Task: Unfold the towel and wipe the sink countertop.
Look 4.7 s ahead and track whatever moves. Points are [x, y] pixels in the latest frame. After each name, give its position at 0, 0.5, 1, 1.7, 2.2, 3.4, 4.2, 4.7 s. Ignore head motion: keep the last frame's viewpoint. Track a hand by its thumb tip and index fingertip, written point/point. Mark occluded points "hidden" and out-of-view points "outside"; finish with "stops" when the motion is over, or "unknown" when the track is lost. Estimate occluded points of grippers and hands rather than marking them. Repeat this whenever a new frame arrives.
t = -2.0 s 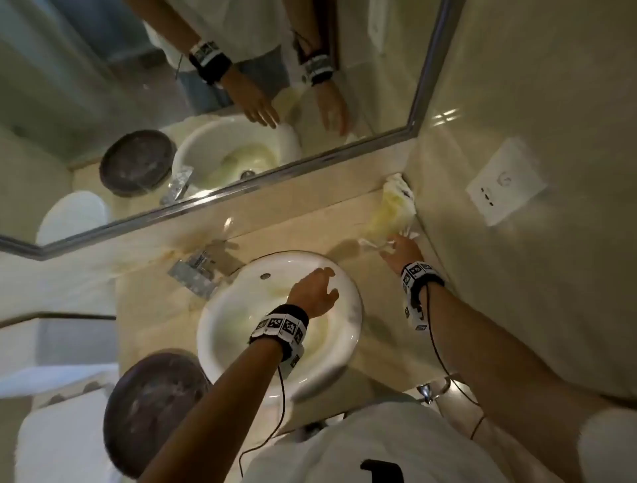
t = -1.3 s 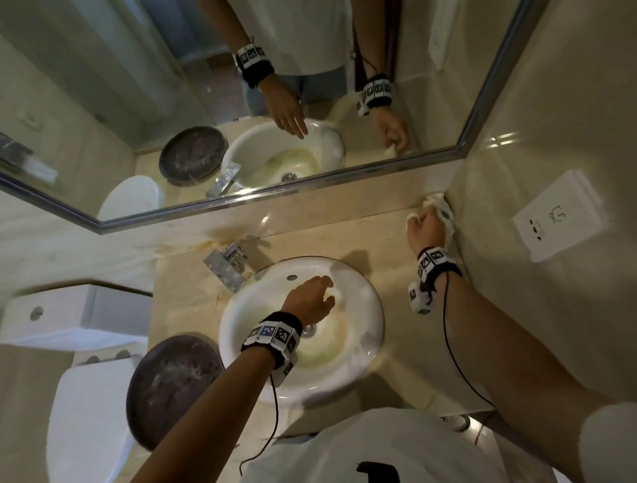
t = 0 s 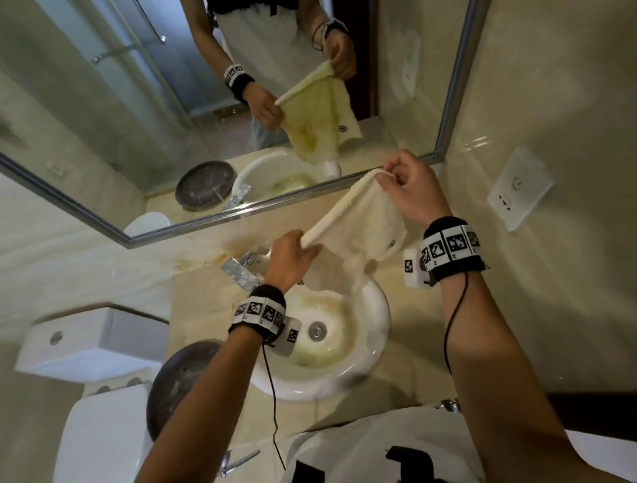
stained pale yellow towel: [361, 225] [324, 236] [317, 250] [326, 244] [318, 265] [310, 239] [314, 219] [317, 228]
left hand: [321, 245]/[311, 248] [279, 215]/[261, 208] [287, 237]/[260, 232] [267, 254]/[261, 249] [299, 225]/[299, 221] [257, 216]/[273, 220] [293, 184]/[287, 171] [293, 184]/[288, 173]
right hand: [380, 174]/[386, 175] [365, 198]/[357, 182] [354, 216]/[352, 211] [367, 183]/[366, 184] [314, 207]/[314, 202] [345, 178]/[341, 161] [309, 185]/[305, 167] [302, 181]/[299, 171]

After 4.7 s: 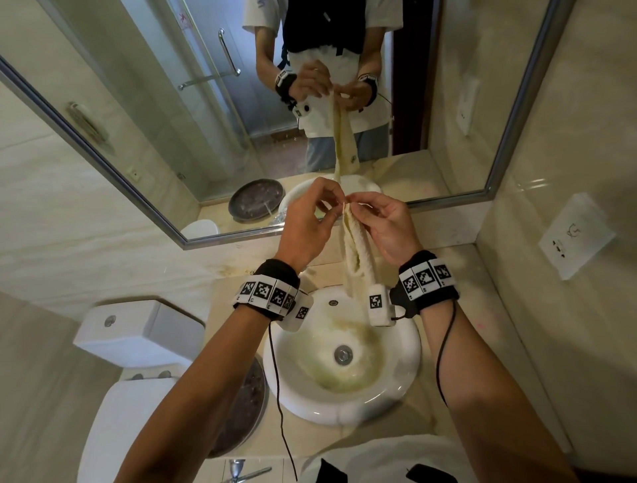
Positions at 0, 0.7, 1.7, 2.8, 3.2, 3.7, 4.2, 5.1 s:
stained pale yellow towel: [358, 251] [363, 254] [387, 251] [390, 252] [398, 253] [400, 256] [398, 245] [471, 324]
left hand: [342, 208]/[339, 198] [347, 212]/[331, 207] [368, 223]/[364, 229] [356, 220]/[361, 226] [381, 246]/[380, 239] [368, 243]/[367, 231] [368, 227]/[358, 226] [462, 310]/[463, 328]
right hand: [350, 207]/[348, 197] [352, 206]/[355, 211] [382, 194]/[385, 200] [386, 198]/[389, 204] [395, 195]/[395, 202] [399, 198]/[402, 203] [425, 198]/[425, 188] [480, 304]/[469, 304]

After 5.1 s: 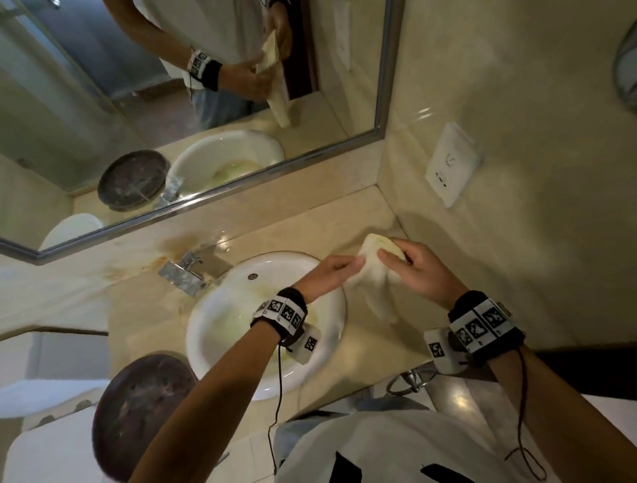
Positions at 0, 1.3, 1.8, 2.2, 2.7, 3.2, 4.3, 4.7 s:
stained pale yellow towel: [376, 271] [384, 339] [390, 342] [387, 338] [388, 318] [390, 312] [361, 300] [386, 292]
left hand: [367, 260]/[370, 276] [366, 357]/[363, 329] [371, 356]/[369, 337] [361, 358]/[367, 334] [359, 334]/[362, 322] [352, 341]/[361, 328] [335, 304]/[337, 296] [361, 304]/[364, 298]
right hand: [380, 252]/[371, 253] [399, 364]/[398, 336] [410, 352]/[405, 333] [399, 334]/[410, 318] [413, 322]/[415, 298] [397, 321]/[414, 299] [373, 309]/[388, 298] [402, 295]/[417, 288]

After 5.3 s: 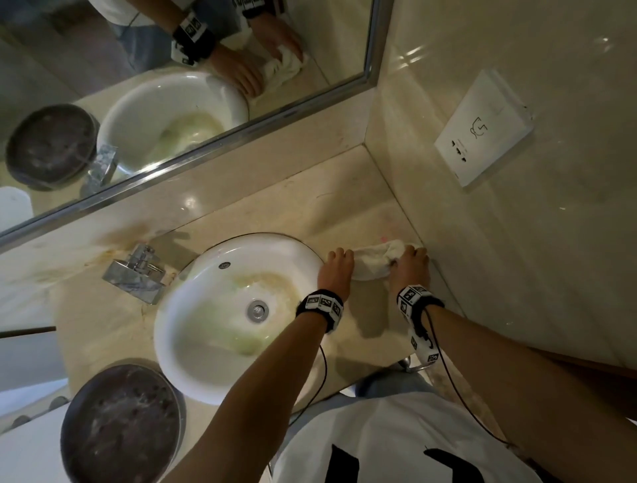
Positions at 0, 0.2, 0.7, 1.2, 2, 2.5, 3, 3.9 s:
stained pale yellow towel: [375, 260] [375, 259] [371, 276] [369, 264] [299, 228] [324, 221] [376, 263] [344, 237]
left hand: [339, 276]/[347, 259] [340, 273]/[346, 257] [333, 302]/[338, 287] [334, 265]/[330, 258] [270, 229]/[268, 214] [301, 234]/[298, 228] [351, 289]/[348, 282] [330, 256]/[330, 257]
right hand: [393, 267]/[407, 256] [390, 263]/[406, 253] [380, 285]/[398, 265] [368, 280]/[385, 253] [310, 238]/[312, 212] [336, 223]/[344, 208] [384, 269]/[402, 250] [340, 254]/[347, 227]

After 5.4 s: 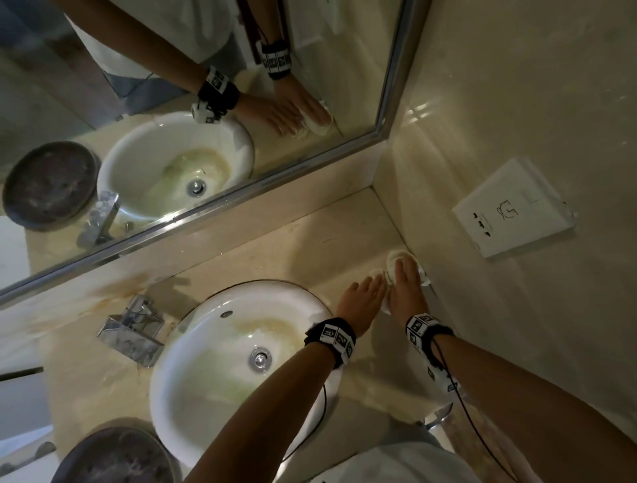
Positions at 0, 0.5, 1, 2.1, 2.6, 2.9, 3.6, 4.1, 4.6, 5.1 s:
stained pale yellow towel: hidden [368, 239] [327, 243] [363, 270] [338, 257] [321, 260] [273, 272] [299, 284] [332, 288] [298, 265]

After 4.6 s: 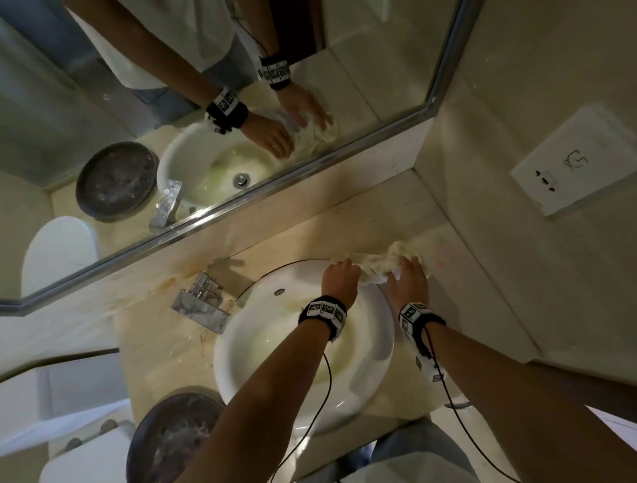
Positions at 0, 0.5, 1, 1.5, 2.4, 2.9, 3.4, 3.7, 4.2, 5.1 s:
stained pale yellow towel: [381, 264] [346, 243] [284, 248] [287, 259] [357, 244] [312, 237] [273, 259] [283, 260] [343, 256] [324, 248]
left hand: [346, 281]/[357, 276] [326, 261]/[328, 255] [272, 271]/[274, 267] [271, 289]/[275, 288] [328, 264]/[331, 259] [292, 260]/[295, 256] [255, 283]/[258, 279] [261, 289]/[264, 283] [310, 275]/[315, 267] [307, 272]/[306, 263]
right hand: [389, 275]/[402, 260] [353, 251]/[357, 230] [298, 256]/[293, 235] [303, 265]/[302, 249] [368, 248]/[372, 234] [329, 239]/[330, 225] [284, 259]/[284, 248] [292, 271]/[300, 256] [355, 258]/[360, 246] [332, 257]/[334, 241]

